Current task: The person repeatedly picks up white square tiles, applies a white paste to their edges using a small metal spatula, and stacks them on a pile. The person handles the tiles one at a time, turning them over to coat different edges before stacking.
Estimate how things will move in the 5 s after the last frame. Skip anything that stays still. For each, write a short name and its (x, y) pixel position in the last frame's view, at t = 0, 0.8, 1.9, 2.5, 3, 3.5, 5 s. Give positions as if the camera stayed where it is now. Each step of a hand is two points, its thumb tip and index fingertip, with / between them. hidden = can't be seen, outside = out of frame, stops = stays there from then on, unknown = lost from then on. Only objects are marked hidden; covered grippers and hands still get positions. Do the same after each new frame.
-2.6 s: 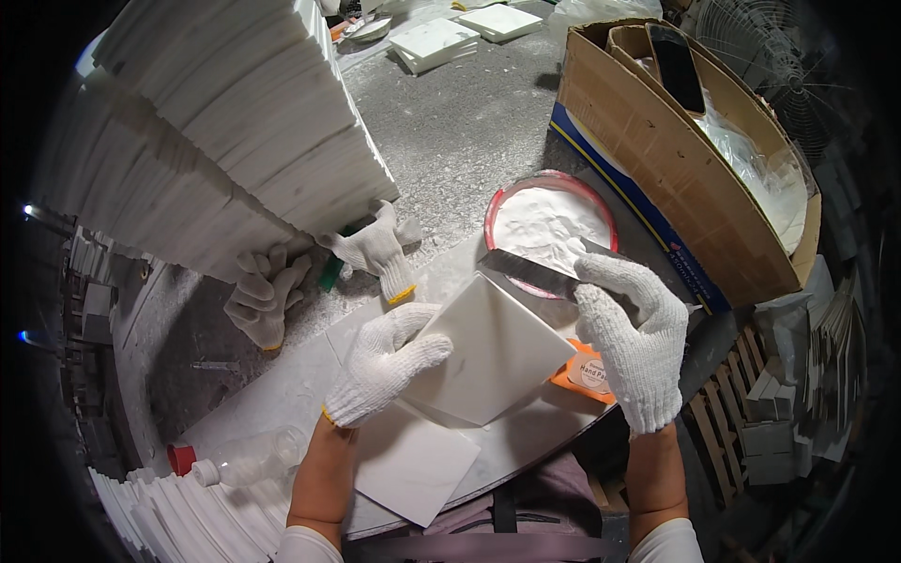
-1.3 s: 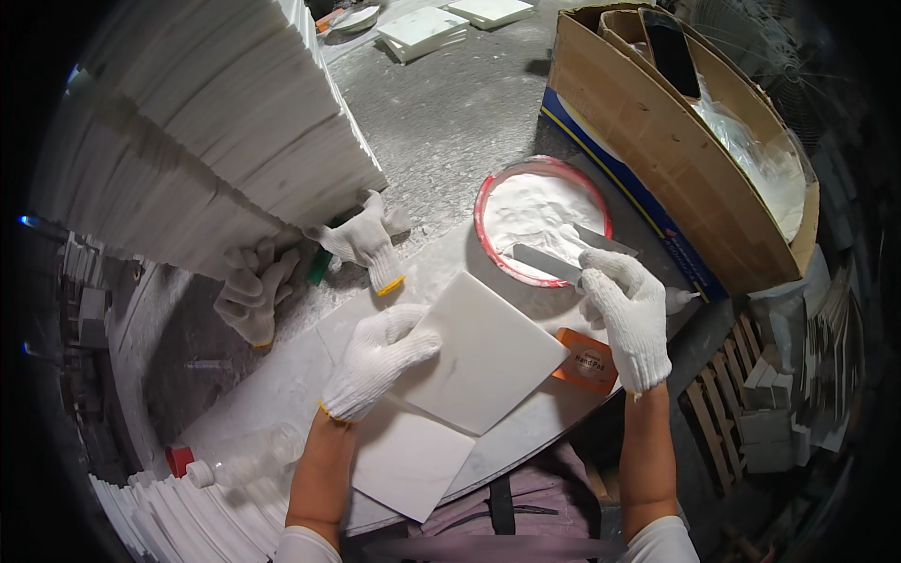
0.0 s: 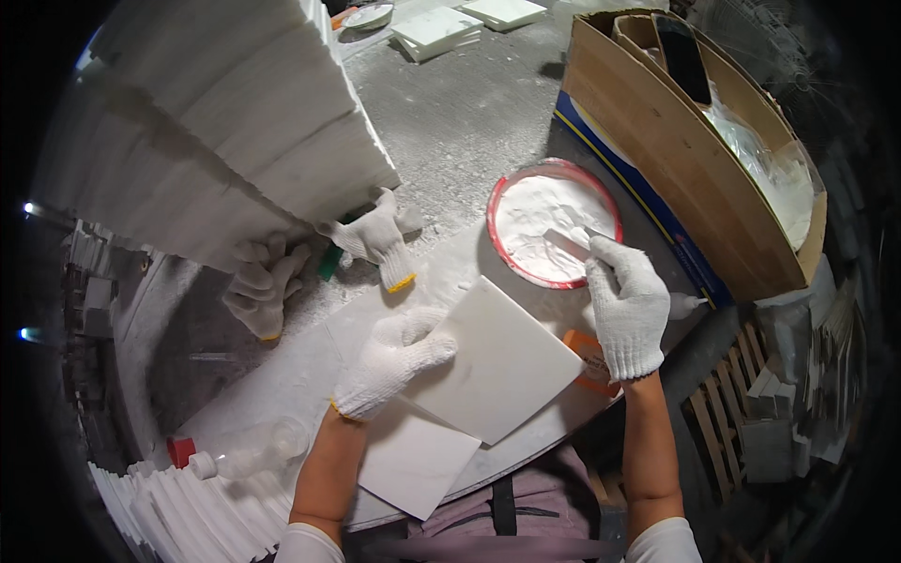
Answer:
small translucent squeeze bottle: (683, 305) (686, 305) (552, 303) (550, 304) (549, 304) (549, 302) (670, 291)
left hand: (453, 349)/(456, 330) (460, 343)/(464, 328) (465, 341)/(474, 333) (466, 340)/(474, 331) (465, 340)/(476, 329) (465, 341)/(474, 328) (459, 332)/(467, 326)
right hand: (593, 270)/(600, 245) (667, 307)/(680, 300) (554, 316)/(552, 278) (547, 311)/(544, 276) (544, 307)/(542, 277) (546, 307)/(543, 275) (658, 302)/(688, 271)

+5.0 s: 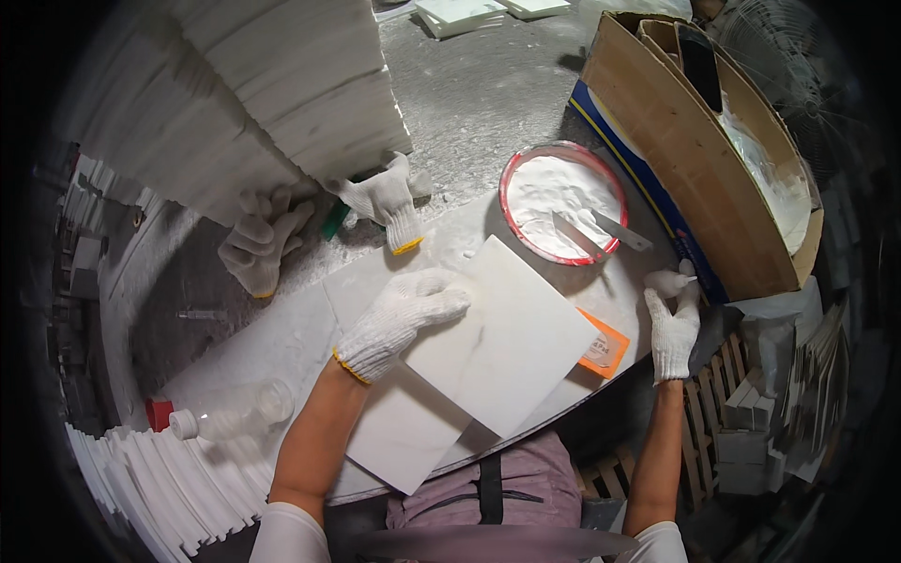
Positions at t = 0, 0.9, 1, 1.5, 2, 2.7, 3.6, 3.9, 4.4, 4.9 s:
white square marble tile: (500, 338) (504, 319) (489, 322) (474, 308) (464, 288) (481, 235) (485, 250) (462, 188) (423, 409) (426, 410)
flat metal scraper blade: (579, 236) (579, 236) (579, 236) (573, 237) (570, 248) (582, 234) (597, 229) (636, 255) (561, 381) (538, 381)
left hand: (463, 298)/(470, 295) (415, 323)/(451, 301) (451, 341)/(451, 317) (435, 308)/(434, 281) (427, 280)/(430, 257) (453, 263)/(456, 223) (446, 270)/(469, 251) (408, 213)/(406, 169) (371, 403)/(375, 377) (377, 395)/(363, 357)
right hand: (654, 293)/(685, 266) (564, 346)/(556, 343) (554, 347)/(546, 343) (586, 263)/(600, 231) (599, 258)/(599, 245) (611, 251)/(610, 237) (631, 256)/(632, 239) (654, 284)/(636, 259) (571, 399)/(558, 389) (565, 412)/(565, 394)

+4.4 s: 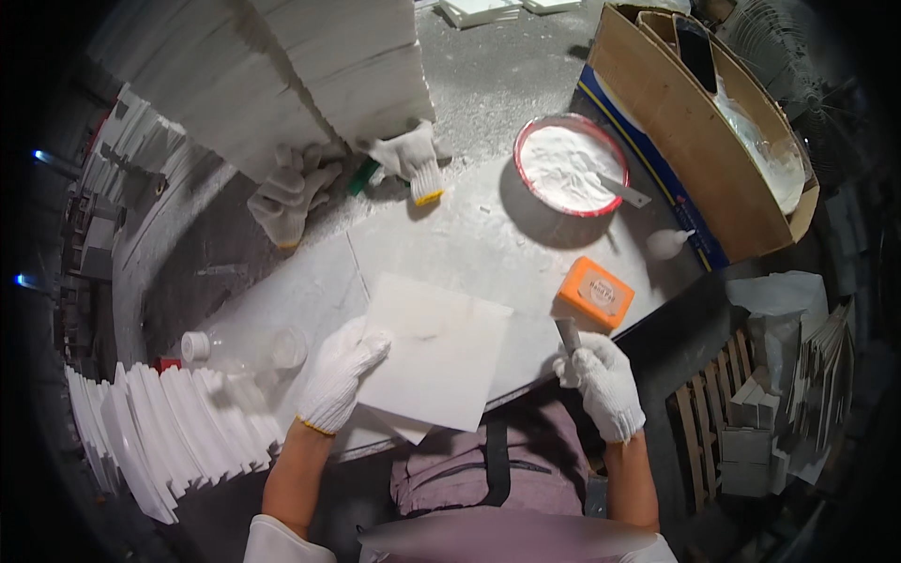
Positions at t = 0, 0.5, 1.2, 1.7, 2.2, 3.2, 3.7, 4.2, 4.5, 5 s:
flat metal scraper blade: (569, 339) (545, 347) (531, 308) (484, 316) (478, 323) (481, 320) (486, 312) (487, 318) (483, 325) (476, 322)
left hand: (385, 342)/(390, 322) (391, 337)/(380, 303) (535, 445)/(544, 407) (478, 416)/(495, 391) (476, 413)/(499, 388) stops
right hand: (578, 350)/(566, 343) (572, 362)/(573, 345) (564, 334)/(562, 309) (529, 314)/(514, 295) (522, 320)/(505, 303) (527, 328)/(514, 308) (526, 335)/(521, 312) (531, 343)/(522, 320) (528, 319)/(508, 301) (526, 320)/(507, 304)

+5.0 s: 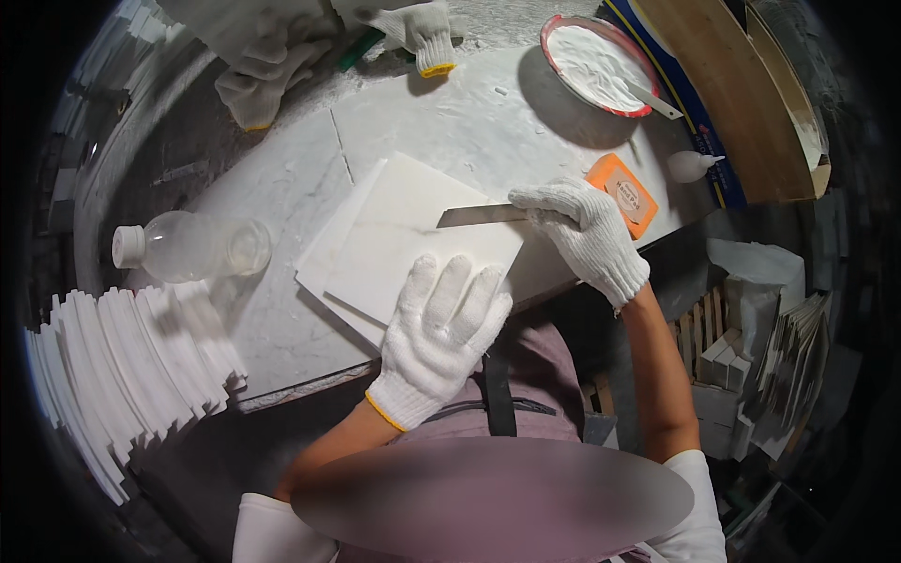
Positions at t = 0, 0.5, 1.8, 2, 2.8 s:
flat metal scraper blade: (486, 215) (568, 241) (551, 251) (529, 257) (519, 258)
left hand: (473, 327)/(504, 297) (515, 342)/(514, 275) (490, 324)/(496, 246) stops
right hand: (541, 221)/(520, 201) (596, 268)/(606, 234) (558, 297)/(560, 275) (545, 304)/(548, 258) (535, 306)/(535, 257)

